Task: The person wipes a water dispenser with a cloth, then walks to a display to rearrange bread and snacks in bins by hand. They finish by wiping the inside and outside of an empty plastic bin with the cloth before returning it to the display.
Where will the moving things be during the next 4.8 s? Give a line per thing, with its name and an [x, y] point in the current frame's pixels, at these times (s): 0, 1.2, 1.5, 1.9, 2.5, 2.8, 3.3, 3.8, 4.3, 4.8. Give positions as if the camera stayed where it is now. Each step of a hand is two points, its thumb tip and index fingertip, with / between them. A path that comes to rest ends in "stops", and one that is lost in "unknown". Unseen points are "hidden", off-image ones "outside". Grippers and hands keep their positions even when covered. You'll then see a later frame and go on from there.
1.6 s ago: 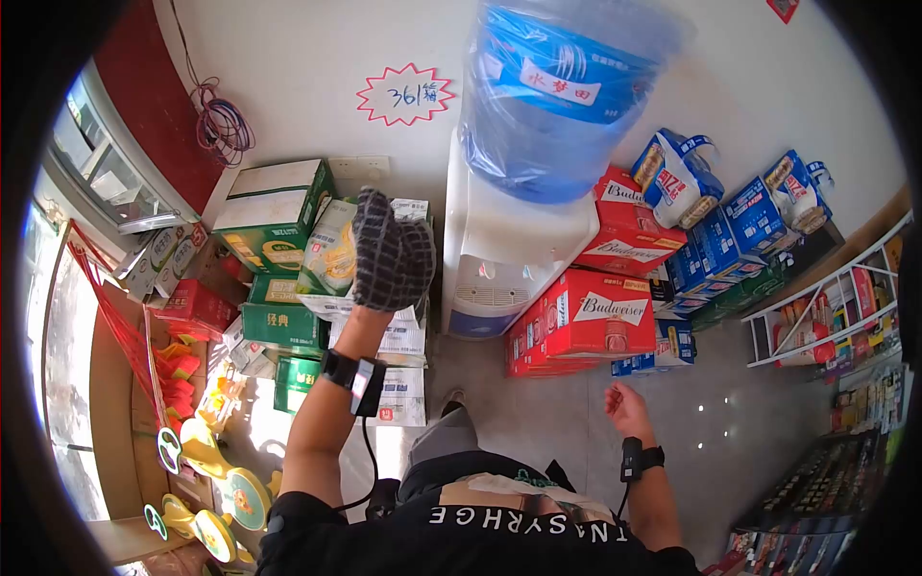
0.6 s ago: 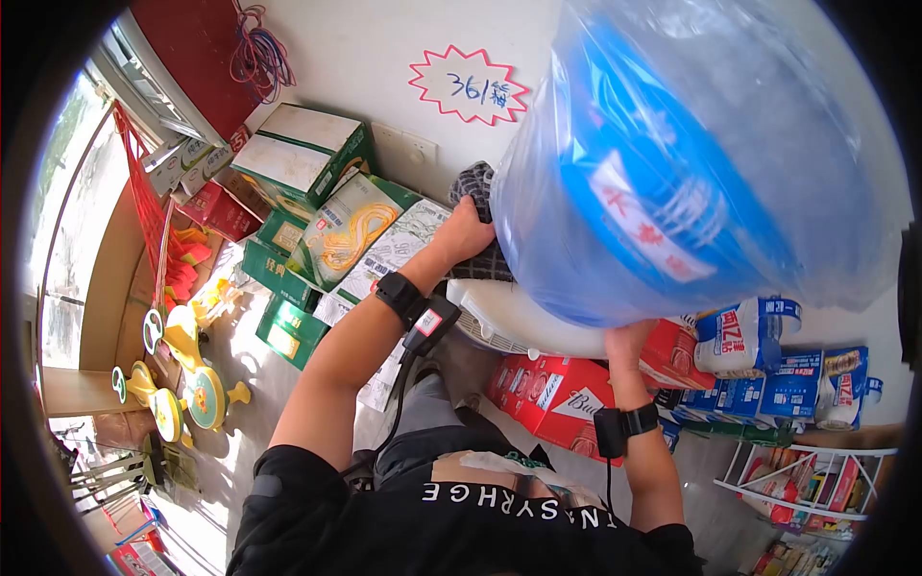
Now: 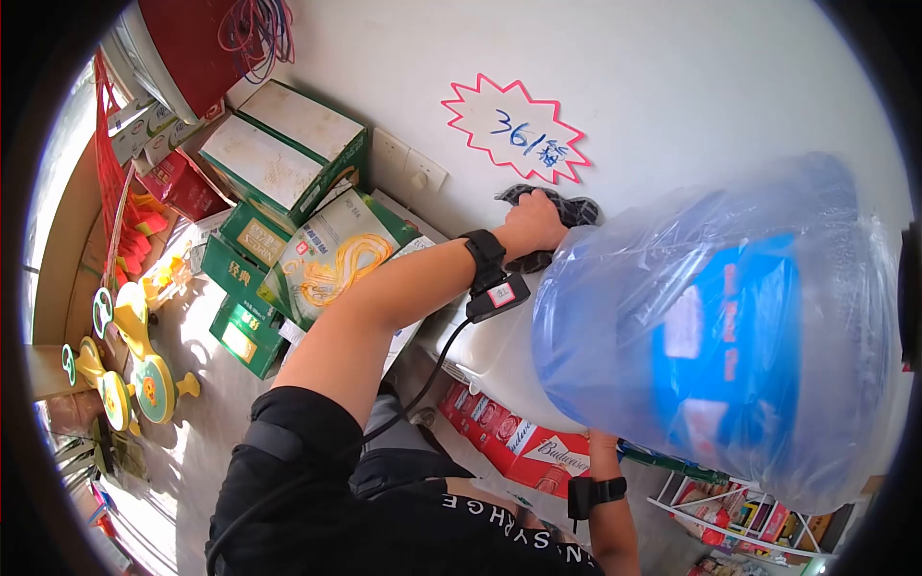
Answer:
dark checked cloth: [555, 216] [537, 414] [619, 434] [633, 424] [661, 336] [654, 338] [592, 437] [669, 460] [655, 352] [641, 374]
left hand: [578, 234]/[533, 206] [561, 407]/[516, 396] [631, 431]/[596, 416] [602, 476]/[607, 468] [508, 333]/[511, 303] [498, 335]/[502, 309] [491, 308]/[485, 276] [501, 315]/[492, 275] [515, 340]/[517, 311] [505, 333]/[509, 307]
right hand: [593, 387]/[605, 376] [633, 465]/[638, 460] [621, 468]/[630, 462] [593, 447]/[620, 426] [634, 336]/[643, 313] [630, 326]/[638, 307] [571, 456]/[576, 444] [667, 469]/[676, 456] [631, 342]/[647, 327] [628, 360]/[639, 349]

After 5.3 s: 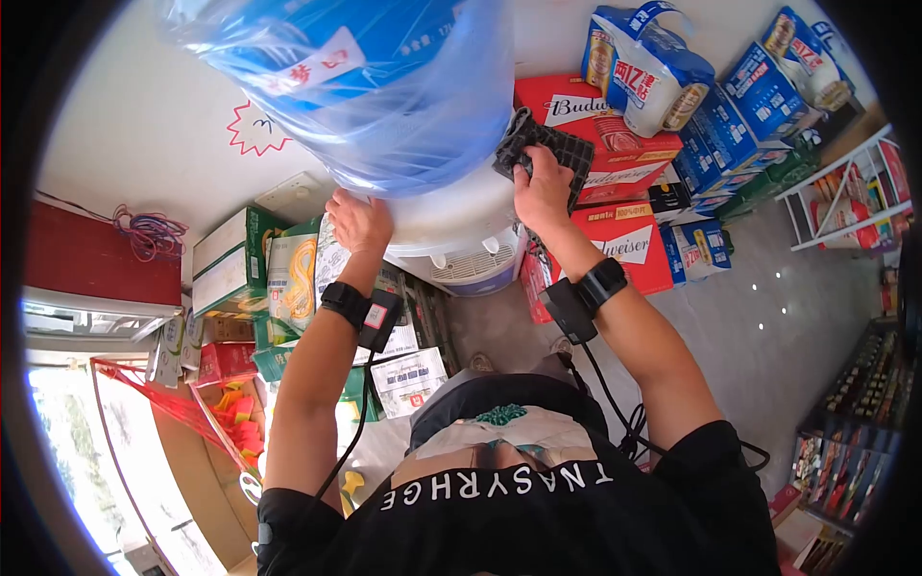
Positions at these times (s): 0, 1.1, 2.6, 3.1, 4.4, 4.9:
dark checked cloth: [545, 153] [384, 236] [331, 329] [343, 223] [380, 259] [405, 252]
left hand: [370, 193]/[343, 194] [311, 332]/[331, 328] [317, 318]/[331, 309] [344, 218]/[357, 208] [358, 235]/[375, 213] [389, 229]/[397, 207]
right hand: [515, 172]/[524, 149] [402, 273]/[393, 265] [501, 188]/[502, 182] [495, 151]/[503, 133] [479, 152]/[503, 135] [487, 155]/[499, 137]

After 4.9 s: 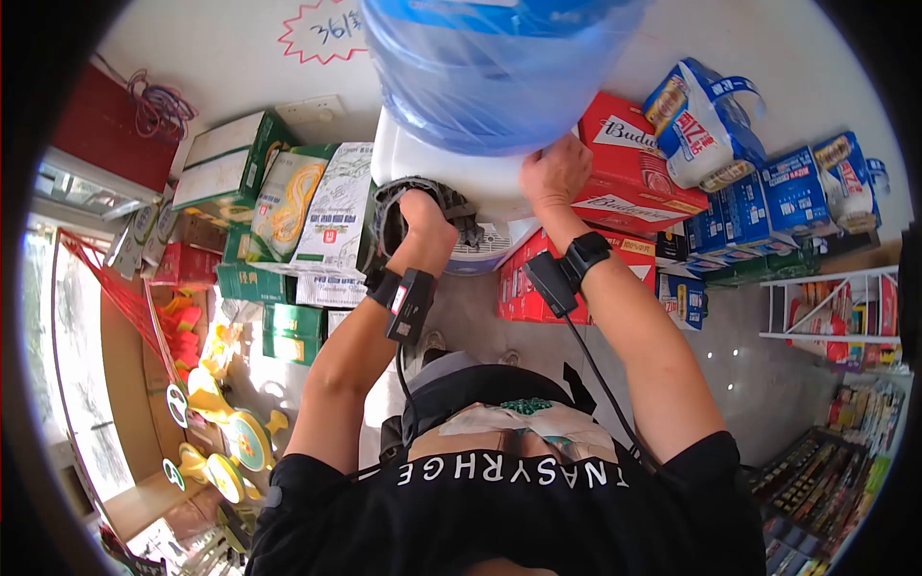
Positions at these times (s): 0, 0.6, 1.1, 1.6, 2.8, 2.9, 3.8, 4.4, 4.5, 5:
dark checked cloth: [421, 209] [569, 225] [556, 333] [720, 499] [794, 461] [796, 470] [756, 563] outside outside outside
left hand: [414, 180]/[427, 161] [549, 208]/[555, 205] [575, 316]/[580, 310] [725, 488]/[726, 484] [793, 470]/[795, 470] [797, 469]/[800, 470] [793, 472]/[792, 471] [756, 534]/[755, 533] [751, 541]/[750, 540] outside
right hand: [538, 145]/[557, 133] [607, 281]/[606, 283] [673, 441]/[671, 439] [730, 495]/[733, 474] [790, 466]/[791, 460] [790, 474]/[792, 468] outside/[754, 572] outside outside outside

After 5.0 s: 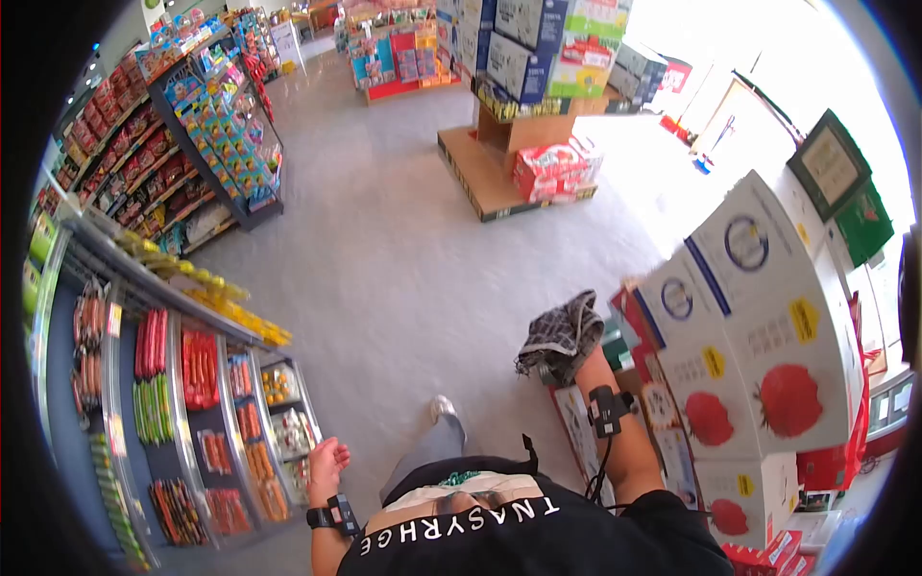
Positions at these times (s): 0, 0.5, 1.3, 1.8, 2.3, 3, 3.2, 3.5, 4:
dark checked cloth: [560, 338] [510, 230] [391, 108] [415, 66] [381, 45] [275, 21] [269, 17] [270, 21] [271, 26]
left hand: [332, 438]/[335, 438] [335, 271]/[335, 277] [294, 220]/[298, 224] [331, 92]/[333, 96] [304, 87]/[305, 89] [284, 87]/[284, 88] [283, 73]/[284, 74] [281, 68]/[281, 68] [267, 76]/[267, 77]
right hand: [599, 305]/[568, 316] [537, 197]/[509, 205] [403, 91]/[393, 98] [424, 58]/[416, 61] [385, 41]/[382, 42] [281, 25]/[277, 24] [273, 20]/[270, 20] stops

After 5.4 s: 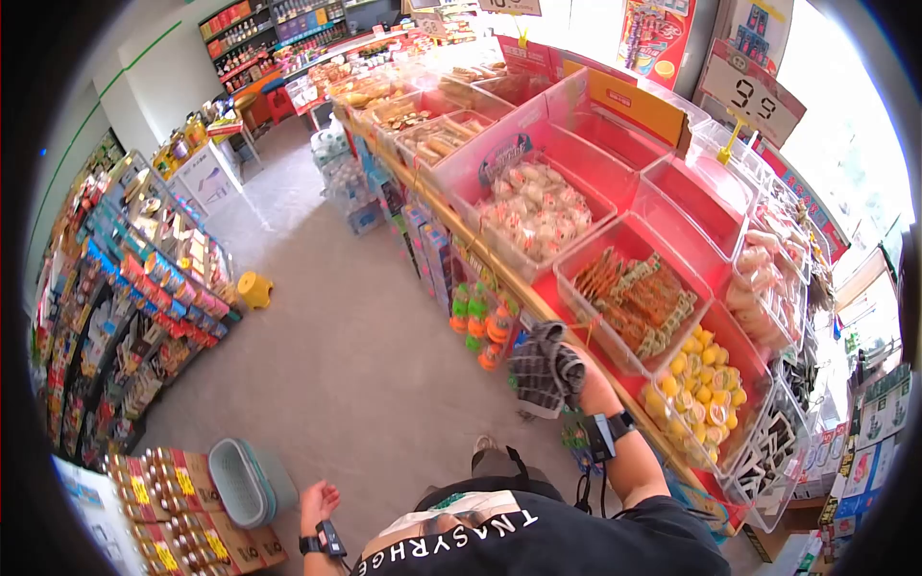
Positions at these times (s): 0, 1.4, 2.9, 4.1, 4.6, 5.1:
dark checked cloth: [546, 369] [564, 222] hidden [584, 198] hidden hidden
left hand: [324, 481]/[328, 484] [320, 248]/[320, 253] [438, 163]/[445, 158] [429, 134]/[432, 128] [379, 176]/[378, 164] [308, 214]/[306, 203]
right hand: [553, 343]/[535, 347] [620, 287]/[624, 279] [511, 184]/[539, 162] [507, 177]/[524, 162] [525, 140]/[529, 135] [445, 92]/[447, 92]

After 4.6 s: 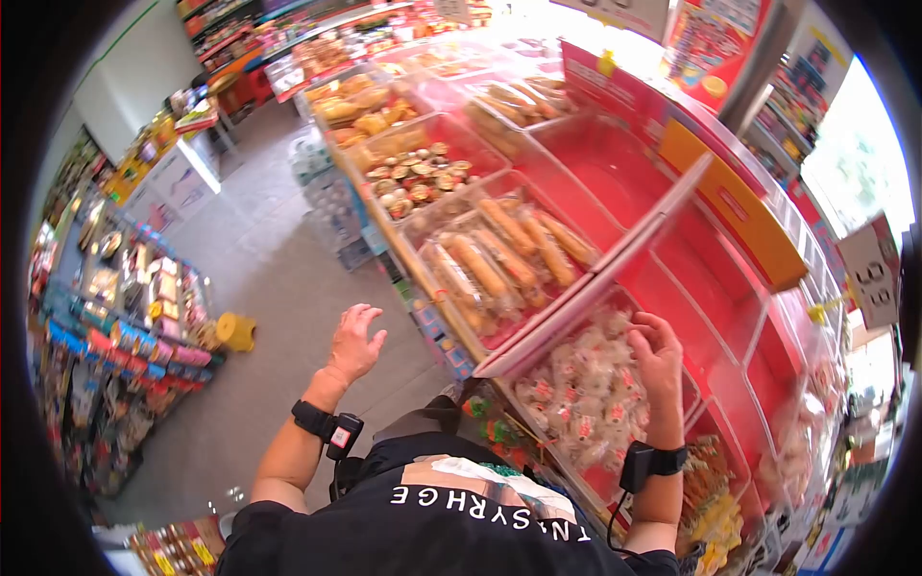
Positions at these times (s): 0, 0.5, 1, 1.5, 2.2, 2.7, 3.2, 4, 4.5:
small yellow bread packet: hidden hidden hidden hidden [393, 95] [386, 110] [385, 104] [373, 117] [385, 116]
left hand: [382, 334]/[378, 312] [283, 348]/[278, 328] [234, 345]/[231, 335] [219, 293]/[217, 291] [297, 100]/[303, 97] [362, 126]/[378, 118] [348, 119]/[361, 115] [343, 119]/[356, 105] [344, 119]/[356, 108]
right hand: [633, 333]/[638, 315] [516, 230]/[517, 225] [333, 165]/[345, 166] [351, 118]/[370, 111] [383, 93]/[404, 89] [384, 108]/[393, 108] [380, 103]/[391, 104] [364, 127]/[378, 119] [376, 121]/[399, 106]

